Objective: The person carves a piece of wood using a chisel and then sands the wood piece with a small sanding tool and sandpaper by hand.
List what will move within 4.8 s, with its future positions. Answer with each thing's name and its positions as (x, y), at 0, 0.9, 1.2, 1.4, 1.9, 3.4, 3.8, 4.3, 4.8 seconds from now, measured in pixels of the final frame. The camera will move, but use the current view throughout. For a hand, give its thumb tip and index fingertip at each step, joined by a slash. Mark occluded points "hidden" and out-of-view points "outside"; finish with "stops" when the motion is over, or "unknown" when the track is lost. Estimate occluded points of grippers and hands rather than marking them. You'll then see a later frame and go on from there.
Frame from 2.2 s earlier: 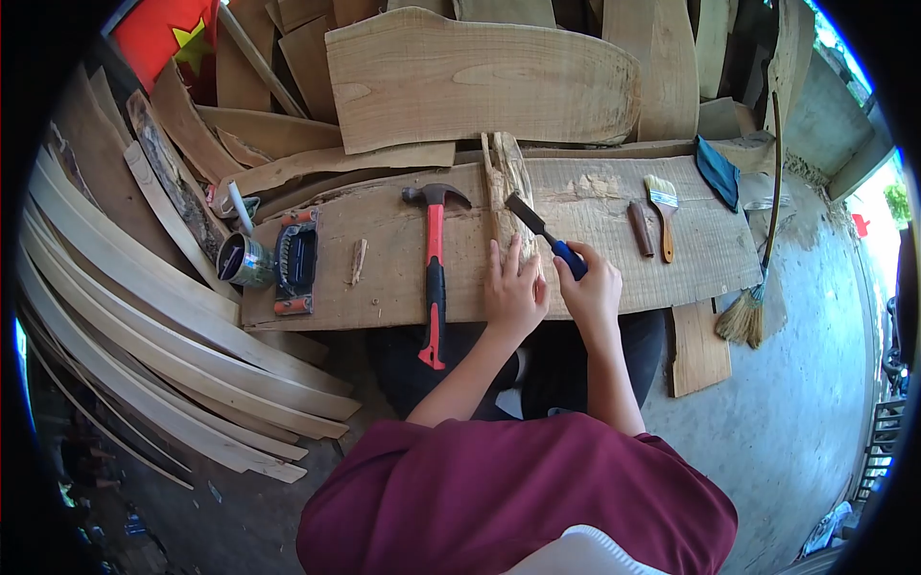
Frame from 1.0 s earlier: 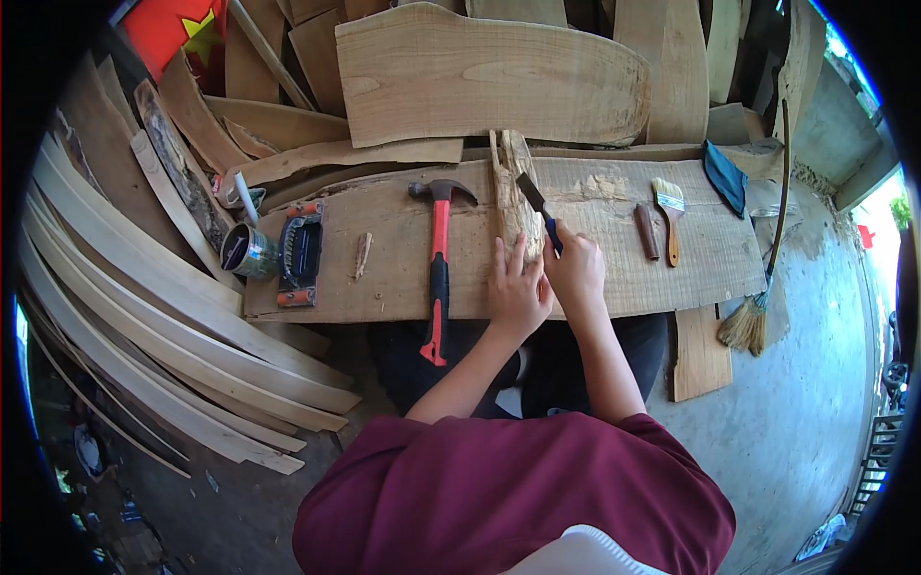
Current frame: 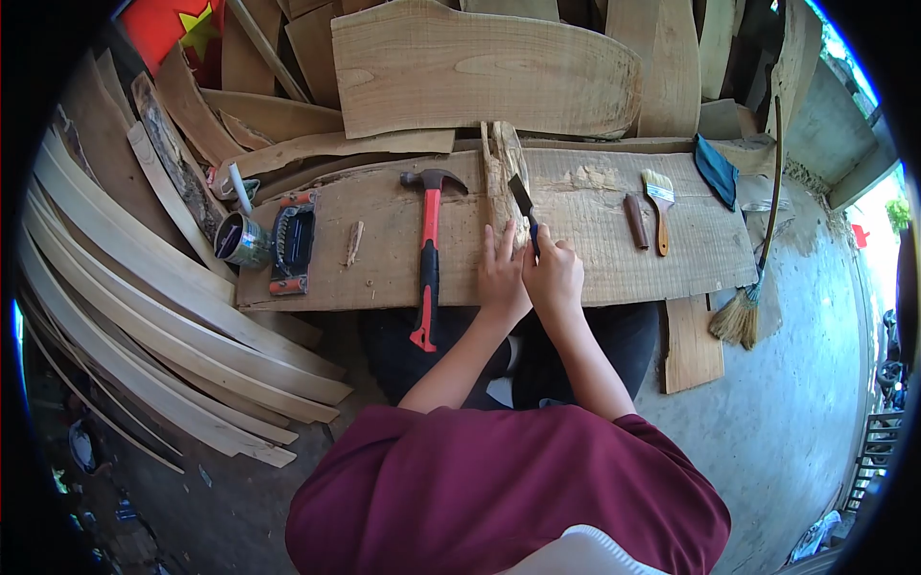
right hand: (528, 244)/(540, 229) (530, 243)/(540, 226) (532, 243)/(543, 225) (535, 249)/(546, 230) (538, 247)/(548, 227) (547, 242)/(554, 223) stops

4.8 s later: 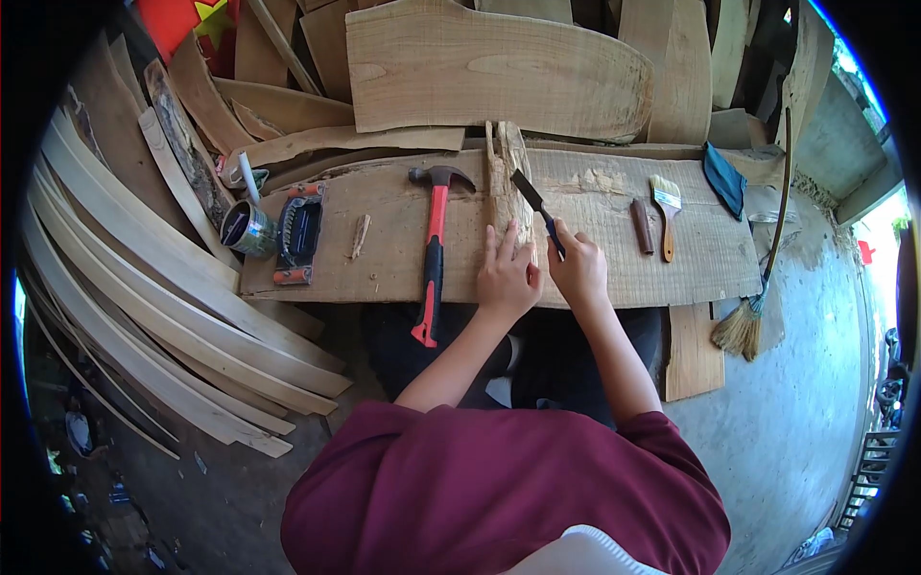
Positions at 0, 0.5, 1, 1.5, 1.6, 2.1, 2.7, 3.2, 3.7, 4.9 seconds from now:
blue-handled chisel: (543, 211) (543, 221) (539, 216) (532, 193) (532, 191) (532, 196) (539, 214) (543, 215) (540, 209) (556, 223)
right hand: (550, 243)/(556, 223) (551, 250)/(557, 230) (547, 247)/(554, 226) (540, 224)/(547, 204) (540, 219)/(546, 201) (539, 224)/(545, 206) (548, 243)/(555, 221) (552, 244)/(557, 222) (551, 238)/(557, 215) (569, 247)/(565, 241)

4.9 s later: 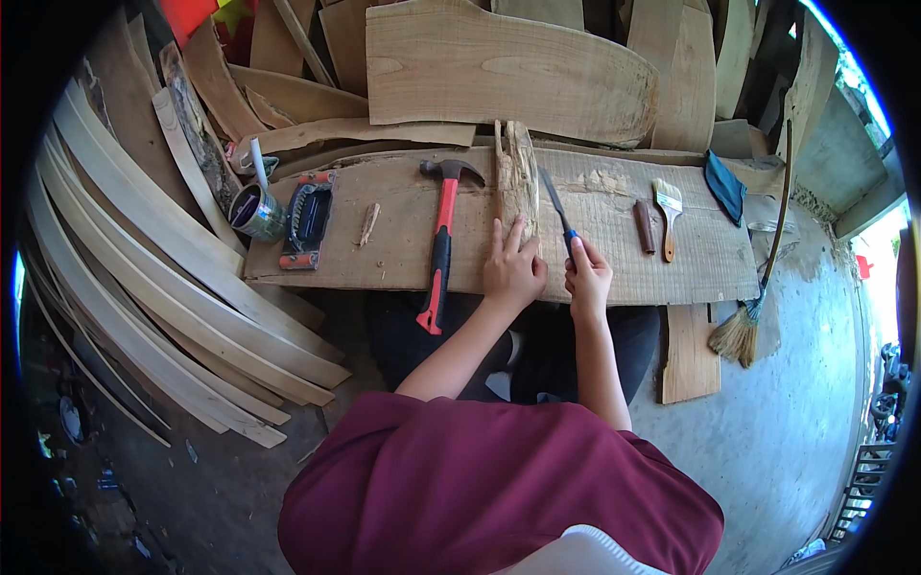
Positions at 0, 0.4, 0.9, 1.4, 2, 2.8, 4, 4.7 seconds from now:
blue-handled chisel: (563, 218) (608, 246) (629, 306) (683, 400) (640, 379) (624, 325) (469, 254) (472, 200)
left hand: (534, 258)/(538, 239) (534, 257)/(536, 239) (533, 252)/(537, 236) (534, 253)/(535, 234) (520, 258)/(525, 240) (515, 262)/(522, 247) (462, 283)/(456, 261) (462, 222)/(468, 196)
right hand: (574, 241)/(571, 237) (613, 269)/(605, 266) (623, 340)/(608, 324) (653, 427)/(648, 416) (611, 410)/(611, 406) (601, 348)/(592, 347) (475, 284)/(504, 248) unknown

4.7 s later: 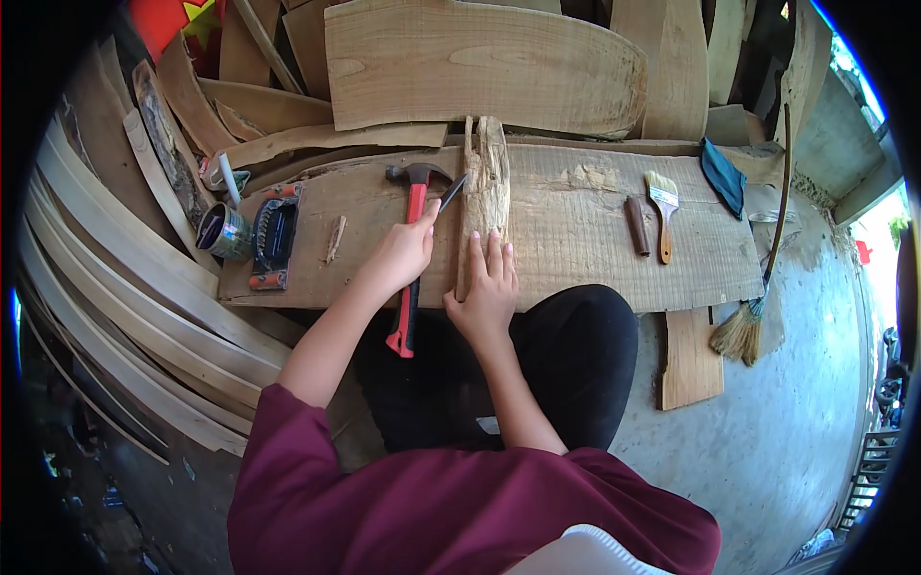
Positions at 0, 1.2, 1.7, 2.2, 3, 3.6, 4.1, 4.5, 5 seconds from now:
blue-handled chisel: (440, 207) (451, 207) (449, 209) (449, 206) (434, 222) (459, 260) (482, 275) (462, 247) (469, 234)
left hand: (430, 233)/(436, 203) (445, 226)/(451, 196) (443, 226)/(451, 195) (442, 225)/(451, 195) (436, 244)/(431, 227) (465, 286)/(445, 268) (485, 305)/(473, 286) (460, 290)/(451, 250) (464, 260)/(466, 234)

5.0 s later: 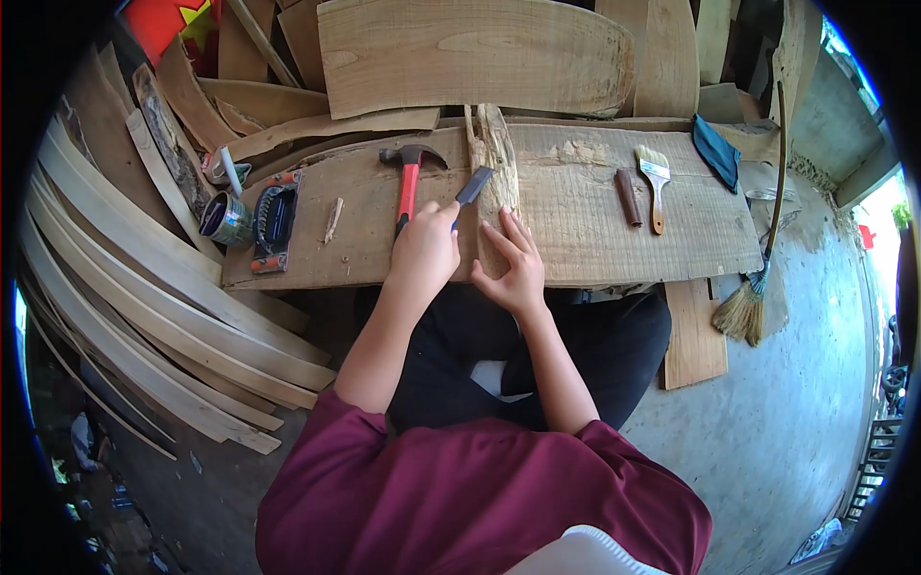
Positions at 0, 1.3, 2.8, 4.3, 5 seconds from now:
blue-handled chisel: (458, 206) (481, 177) (493, 175) (445, 213) (451, 212)
rough pale wood piece: (495, 184) (506, 176) hidden (521, 179) (521, 179)
left hand: (454, 231)/(455, 205) (481, 191)/(480, 175) (492, 185)/(495, 168) (462, 233)/(446, 206) (465, 228)/(448, 203)

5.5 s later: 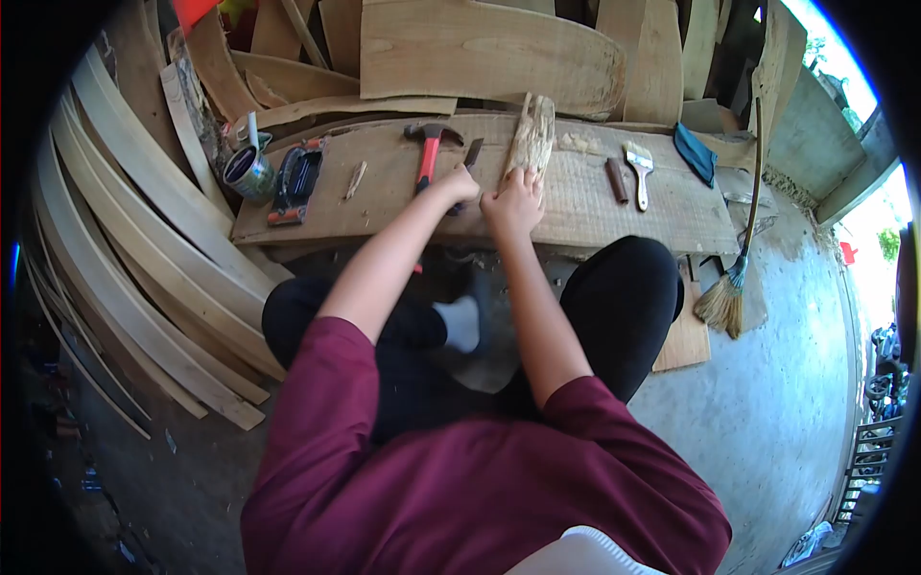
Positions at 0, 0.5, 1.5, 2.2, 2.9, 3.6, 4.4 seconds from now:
blue-handled chisel: (465, 171) (467, 160) (472, 138) (467, 147) stops
rough pale wood piece: (527, 158) (528, 168) (528, 168) (515, 174) (512, 175) (511, 175) (492, 157)
small brown sandpaper roll: (616, 181) (616, 181) (581, 131) (546, 114) (541, 141) (534, 143) (512, 115)
left hand: (470, 188)/(462, 179) (436, 124)/(440, 123) (468, 159)/(465, 143) (501, 193)/(498, 183) (494, 193)/(500, 151) (495, 190)/(499, 150) (485, 182)/(492, 149)
right hand: (493, 191)/(511, 176) (470, 88)/(476, 73) (571, 127)/(586, 129) (549, 119)/(550, 118) (543, 149)/(546, 144) (536, 151)/(538, 150) (513, 112)/(518, 121)

